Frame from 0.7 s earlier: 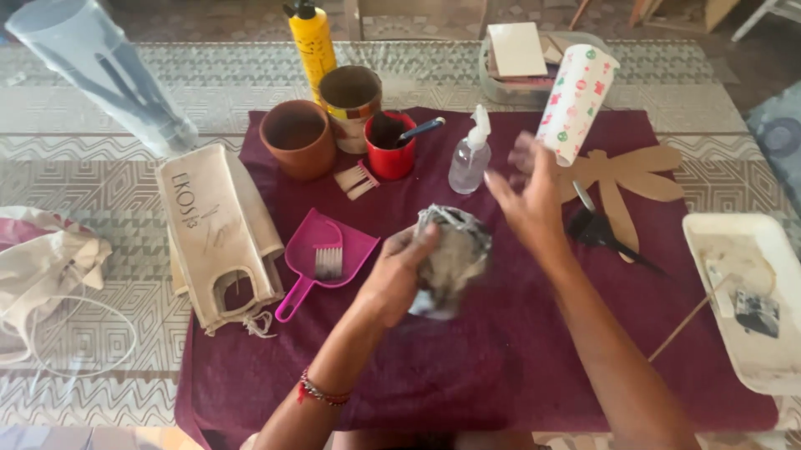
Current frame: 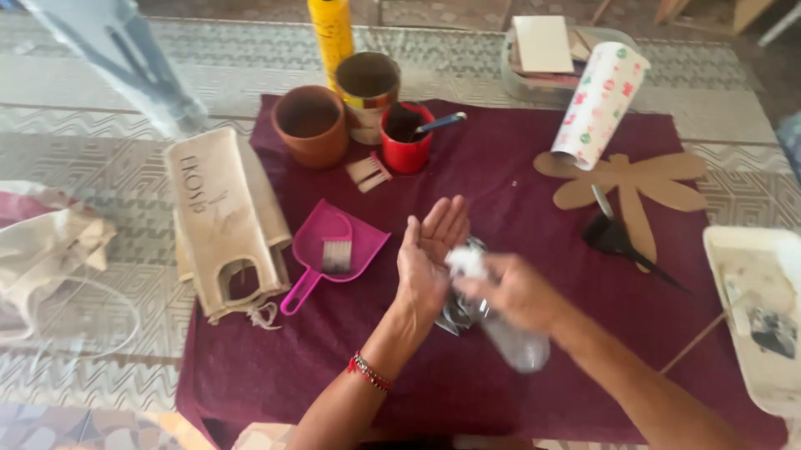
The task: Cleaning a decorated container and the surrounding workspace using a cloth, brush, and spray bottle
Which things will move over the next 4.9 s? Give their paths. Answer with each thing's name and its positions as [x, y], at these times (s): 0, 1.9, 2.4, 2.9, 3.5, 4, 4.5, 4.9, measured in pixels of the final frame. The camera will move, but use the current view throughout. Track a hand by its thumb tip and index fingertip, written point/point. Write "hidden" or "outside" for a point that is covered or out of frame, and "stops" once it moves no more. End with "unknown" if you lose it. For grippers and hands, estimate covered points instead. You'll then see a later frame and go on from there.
gray cleaning cloth: [459, 304] [459, 304] [459, 304] [459, 304] [468, 291] [473, 270] [445, 280] [471, 267]
clear spray bottle: [504, 319] [523, 203] stops
left hand: [413, 217]/[447, 200] [430, 235]/[444, 188] [449, 259]/[478, 232] [499, 311]/[477, 259] [454, 253]/[454, 284] [462, 278]/[462, 238] [443, 275]/[420, 223] [419, 268]/[425, 213]
right hand: [458, 286]/[458, 281] [428, 342]/[449, 252] [445, 257]/[428, 207] [564, 285]/[496, 310] [476, 255]/[460, 230] [487, 248]/[475, 233] [420, 300]/[428, 255] [473, 285]/[481, 249]

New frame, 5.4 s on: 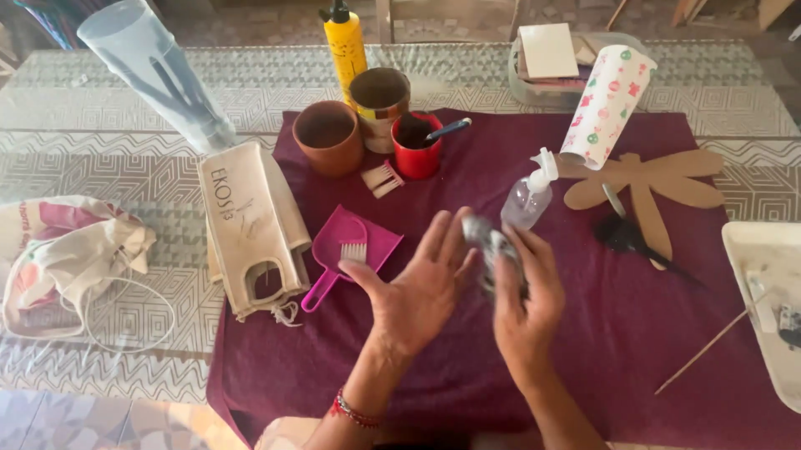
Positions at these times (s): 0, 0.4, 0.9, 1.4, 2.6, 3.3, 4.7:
gray cleaning cloth: [494, 254] [421, 347] [435, 325] [474, 334] [460, 319] [388, 258] [460, 308]
left hand: [342, 269]/[448, 213] [308, 249]/[392, 177] [333, 244]/[360, 177] [466, 363]/[462, 308] [488, 370]/[498, 339] [353, 237]/[371, 208] [403, 281]/[398, 254]
right hand: [493, 265]/[493, 241] [431, 353]/[430, 329] [450, 339]/[443, 315] [585, 327]/[512, 194] [548, 255]/[448, 206] [492, 295]/[430, 250] [491, 288]/[465, 282]

